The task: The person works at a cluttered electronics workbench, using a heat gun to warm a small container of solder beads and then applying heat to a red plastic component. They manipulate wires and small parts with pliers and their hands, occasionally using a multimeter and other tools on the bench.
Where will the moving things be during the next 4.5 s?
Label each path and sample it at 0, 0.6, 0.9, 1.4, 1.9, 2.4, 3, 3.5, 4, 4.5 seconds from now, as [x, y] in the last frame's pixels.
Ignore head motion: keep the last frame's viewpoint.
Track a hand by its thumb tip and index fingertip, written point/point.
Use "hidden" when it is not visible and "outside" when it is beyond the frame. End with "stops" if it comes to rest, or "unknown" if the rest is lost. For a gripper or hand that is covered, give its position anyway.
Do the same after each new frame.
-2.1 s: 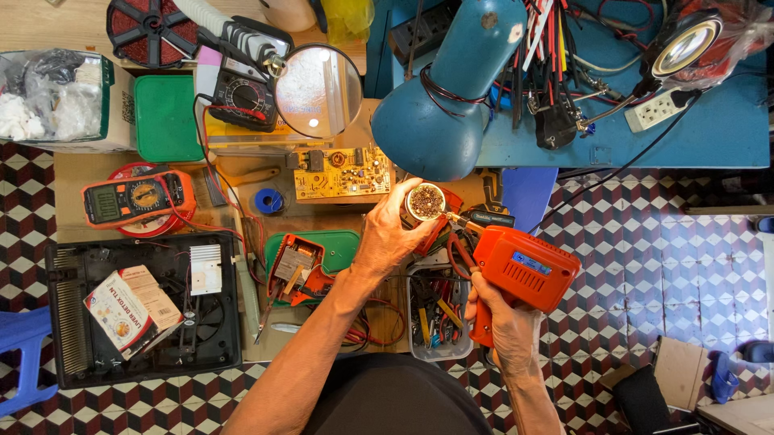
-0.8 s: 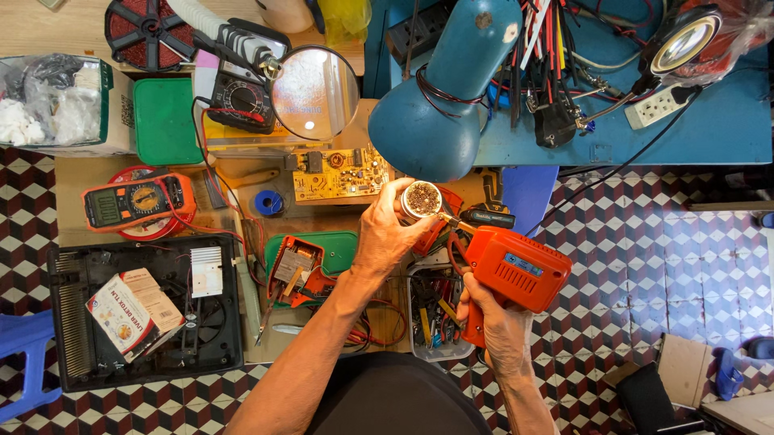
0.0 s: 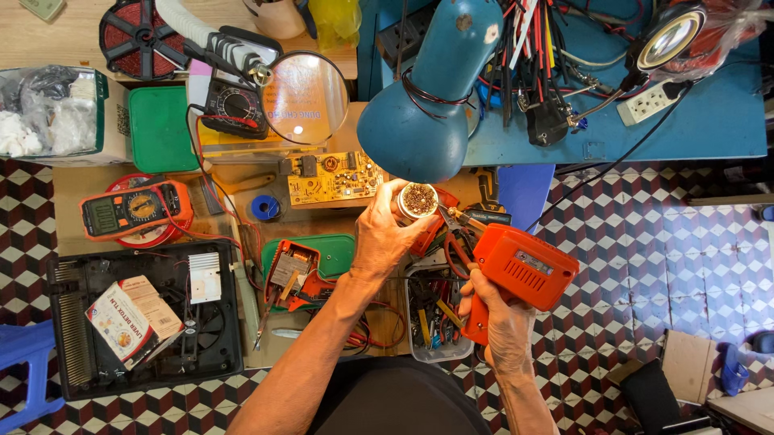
orange-red soldering gun: [521, 269] [574, 289] [602, 310] [521, 291] [445, 329] [437, 331] [424, 330] [416, 327] stops
small round container of solder beads: [417, 202] [482, 176] [506, 158] [482, 143] stops
left hand: [436, 214]/[408, 185] [477, 197]/[457, 164] [500, 171]/[484, 139] [397, 316]/[394, 304] [340, 272]/[336, 261] [346, 263]/[338, 264] stops
right hand: [477, 278]/[477, 267] [525, 282]/[521, 279] [554, 300]/[551, 291] [480, 305]/[480, 289] [408, 342]/[410, 331] [395, 341]/[397, 336] [384, 340]/[388, 333] [377, 337]/[402, 308] stops

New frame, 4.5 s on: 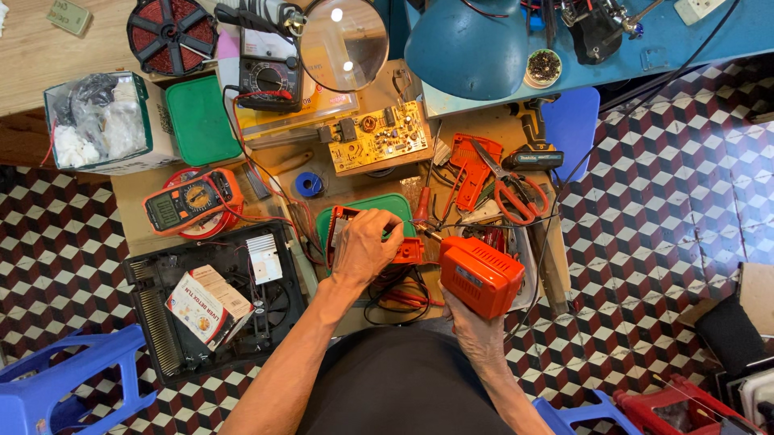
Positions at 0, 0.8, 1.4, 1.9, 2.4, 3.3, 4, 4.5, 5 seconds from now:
right hand: [443, 297]/[462, 267] [443, 293]/[464, 262] [444, 294]/[462, 265] [443, 294]/[450, 280] stops

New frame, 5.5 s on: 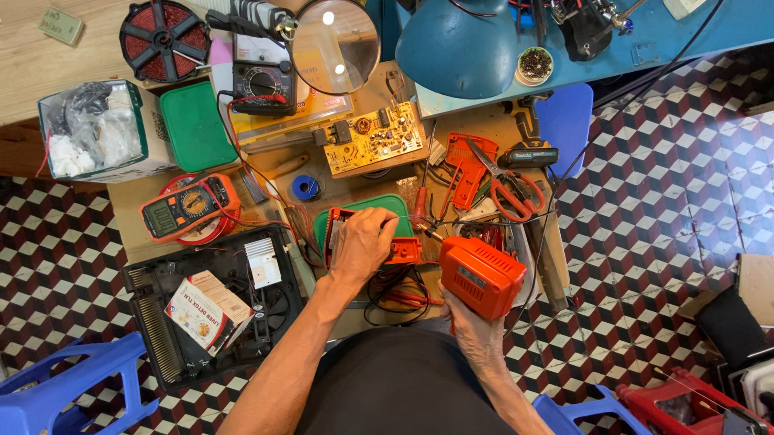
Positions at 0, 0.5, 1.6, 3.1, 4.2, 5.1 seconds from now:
orange-red soldering gun: [480, 278] [564, 239] [628, 146] [510, 235] [516, 244] [498, 253]
small round container of solder beads: [533, 66] [533, 66] [543, 95] [418, 203] [394, 191] [399, 200]
left hand: [394, 222]/[391, 221] [403, 225]/[395, 217] [555, 110]/[536, 75] [436, 223]/[404, 192] [402, 210]/[381, 178] [407, 219]/[387, 180]
right hand: [443, 297]/[450, 281] [518, 245]/[518, 241] [587, 151]/[582, 161] [476, 261]/[476, 254] [477, 264]/[477, 250] [459, 271]/[461, 263]

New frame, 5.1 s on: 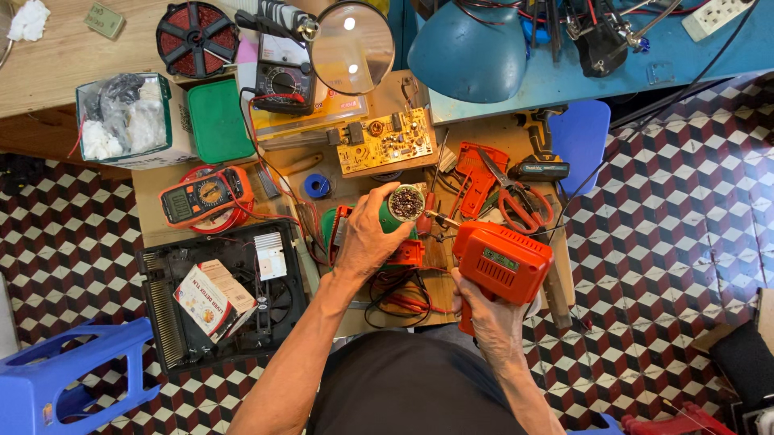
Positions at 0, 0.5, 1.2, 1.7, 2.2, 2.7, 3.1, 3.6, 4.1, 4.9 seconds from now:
orange-red soldering gun: [499, 263] [495, 251] [495, 258] [496, 258] [495, 259] [503, 276] [496, 294] stops
small round container of solder beads: [406, 204] [404, 197] [403, 193] [400, 194] [394, 203] [391, 212] [398, 213] stops
left hand: [413, 223]/[396, 183] [413, 218]/[394, 181] [414, 216]/[394, 181] [410, 215]/[389, 182] [402, 223]/[386, 191] [389, 227]/[387, 193] [396, 233]/[393, 226] [406, 245]/[401, 236] [407, 240]/[401, 238] [406, 237]/[402, 235]
right hand: [459, 278]/[463, 270] [456, 265]/[458, 260] [453, 270]/[457, 263] [452, 271]/[456, 264] [454, 273]/[458, 265] [462, 290]/[464, 282] [458, 309]/[459, 300] [456, 311]/[462, 298] [456, 313]/[459, 302] [453, 311]/[454, 306]

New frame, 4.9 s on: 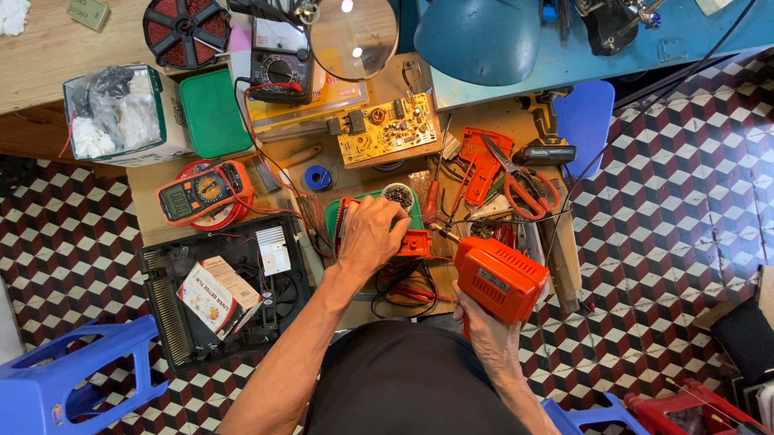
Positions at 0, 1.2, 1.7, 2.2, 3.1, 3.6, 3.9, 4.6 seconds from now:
orange-red soldering gun: [498, 280] [479, 247] stops
left hand: [407, 223]/[402, 222] [393, 203]/[388, 207] stops
right hand: [456, 296]/[457, 290] [440, 261]/[442, 263] stops

